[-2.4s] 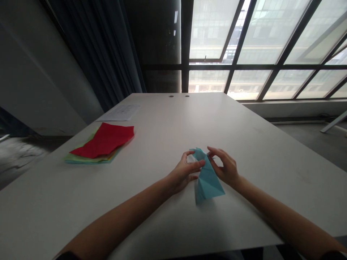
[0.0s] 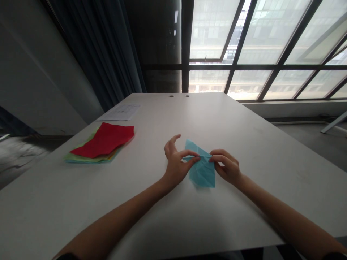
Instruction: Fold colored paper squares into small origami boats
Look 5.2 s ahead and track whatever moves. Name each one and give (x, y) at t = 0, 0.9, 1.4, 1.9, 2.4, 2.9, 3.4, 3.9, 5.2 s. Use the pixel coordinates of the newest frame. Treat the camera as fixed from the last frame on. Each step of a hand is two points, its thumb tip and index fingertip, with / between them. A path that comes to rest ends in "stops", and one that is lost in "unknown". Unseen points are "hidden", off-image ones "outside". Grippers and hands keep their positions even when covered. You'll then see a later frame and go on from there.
light blue origami paper: (201, 165) (202, 168) (201, 169) (204, 161) (204, 155) (206, 152) (203, 148) (201, 149) (203, 159)
left hand: (201, 159)/(198, 157) (194, 156)/(192, 157) (198, 160)/(194, 160) (201, 175)/(203, 177) (192, 160)/(191, 160) (191, 158)/(189, 160) (190, 155)/(188, 158) (190, 155)/(188, 158) (189, 155)/(190, 154)
right hand: (215, 161)/(210, 163) (212, 159)/(200, 160) (211, 167)/(202, 162) (207, 164)/(197, 154) (213, 151)/(209, 148) (215, 149)/(210, 138) (218, 143)/(215, 134) (213, 151)/(212, 145) (216, 146)/(213, 141)

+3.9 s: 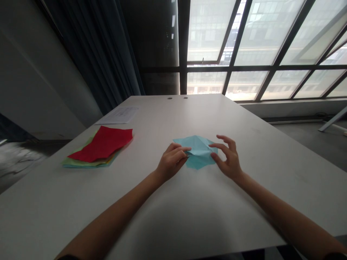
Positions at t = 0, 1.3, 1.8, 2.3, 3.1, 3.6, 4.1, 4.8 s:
light blue origami paper: (198, 151) (201, 161) (202, 172) (202, 168) (205, 167) (205, 171) (204, 164) (197, 152)
left hand: (188, 157)/(186, 160) (187, 157)/(188, 157) (193, 164)/(189, 165) (193, 163)/(197, 157) (193, 162)/(198, 160) (195, 164)/(201, 161) (192, 157)/(193, 153) (186, 152)/(188, 147)
right hand: (211, 153)/(210, 147) (214, 147)/(211, 143) (212, 151)/(210, 144) (210, 154)/(209, 147) (211, 153)/(208, 149) (208, 160)/(205, 154) (212, 151)/(205, 143) (212, 150)/(209, 146)

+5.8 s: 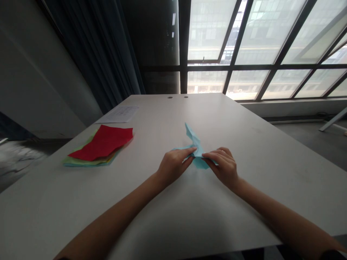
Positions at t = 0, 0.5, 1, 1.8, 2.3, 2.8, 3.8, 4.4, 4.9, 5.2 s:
light blue origami paper: (197, 152) (198, 160) (200, 164) (195, 162) (194, 159) (194, 156) (196, 151) (197, 156) (196, 163) (196, 163)
left hand: (193, 157)/(196, 150) (195, 157)/(197, 152) (196, 160)/(200, 152) (190, 148)/(189, 150) (187, 150)/(189, 148) (185, 146)/(182, 146) (186, 157)/(190, 156) (188, 162)/(187, 157) (187, 161)/(186, 162) (187, 160)/(186, 162)
right hand: (206, 159)/(204, 156) (208, 157)/(207, 154) (205, 162)/(205, 159) (211, 154)/(205, 159) (204, 161)/(203, 158) (212, 152)/(207, 151) (205, 164)/(205, 160) (207, 158)/(205, 148) (205, 157)/(205, 157) (201, 168)/(201, 156)

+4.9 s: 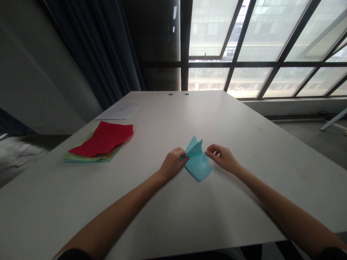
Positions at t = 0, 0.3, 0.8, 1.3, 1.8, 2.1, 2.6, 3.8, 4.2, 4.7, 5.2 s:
light blue origami paper: (197, 160) (197, 160) (199, 160) (198, 146) (202, 152) (199, 152) (197, 156) (196, 163) (199, 165) (200, 159) (199, 157)
left hand: (188, 158)/(187, 159) (188, 157)/(186, 159) (190, 159)/(188, 160) (187, 151)/(186, 140) (190, 149)/(193, 148) (187, 147)/(193, 146) (187, 148)/(194, 146) (194, 154)/(200, 152) (198, 160)/(204, 158) (196, 155)/(191, 141) (190, 149)/(188, 148)
right hand: (206, 154)/(206, 155) (202, 166)/(202, 153) (206, 155)/(207, 156) (209, 152)/(207, 139) (213, 146)/(208, 139) (215, 145)/(211, 142) (212, 149)/(211, 147) (206, 159)/(201, 155) (206, 160)/(204, 157) (209, 155)/(207, 153) (212, 150)/(212, 150)

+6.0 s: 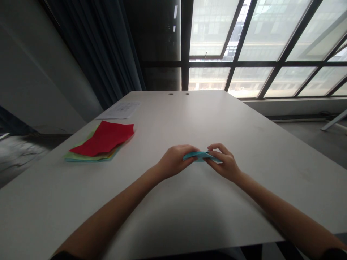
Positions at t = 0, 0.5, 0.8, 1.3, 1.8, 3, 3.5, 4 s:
light blue origami paper: (201, 155) (200, 148) (199, 148) (199, 145) (200, 141) (200, 145) stops
left hand: (197, 158)/(201, 155) (191, 155)/(194, 153) (189, 151)/(193, 148) (196, 155)/(197, 149) (188, 151)/(193, 143) (185, 146)/(189, 141) (185, 147)/(189, 142) (188, 151)/(192, 144)
right hand: (207, 159)/(205, 158) (207, 157)/(204, 153) (204, 160)/(204, 157) (202, 165)/(199, 160) (227, 136)/(223, 138) (211, 150)/(211, 138) (209, 156)/(206, 155) (220, 140)/(221, 129)

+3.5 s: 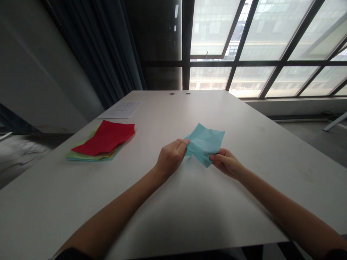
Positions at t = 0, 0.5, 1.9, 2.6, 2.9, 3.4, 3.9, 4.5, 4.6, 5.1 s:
light blue origami paper: (204, 144) (203, 145) (201, 153) (201, 154) (201, 158) (198, 158) (198, 154) (198, 153) (199, 150) (197, 149)
left hand: (186, 147)/(190, 141) (189, 151)/(193, 144) (191, 150)/(194, 147) (195, 156)/(201, 155) (195, 161)/(201, 160) (196, 154)/(199, 153) (196, 153)/(199, 150) (194, 152)/(199, 146) (192, 149)/(197, 144) (189, 145)/(192, 141)
right hand: (209, 157)/(207, 155) (221, 140)/(222, 129) (211, 150)/(207, 146) (206, 161)/(201, 157) (208, 162)/(203, 161) (210, 159)/(206, 151) (208, 159)/(205, 150) (212, 152)/(212, 143) (215, 147)/(218, 136) (209, 156)/(209, 145)

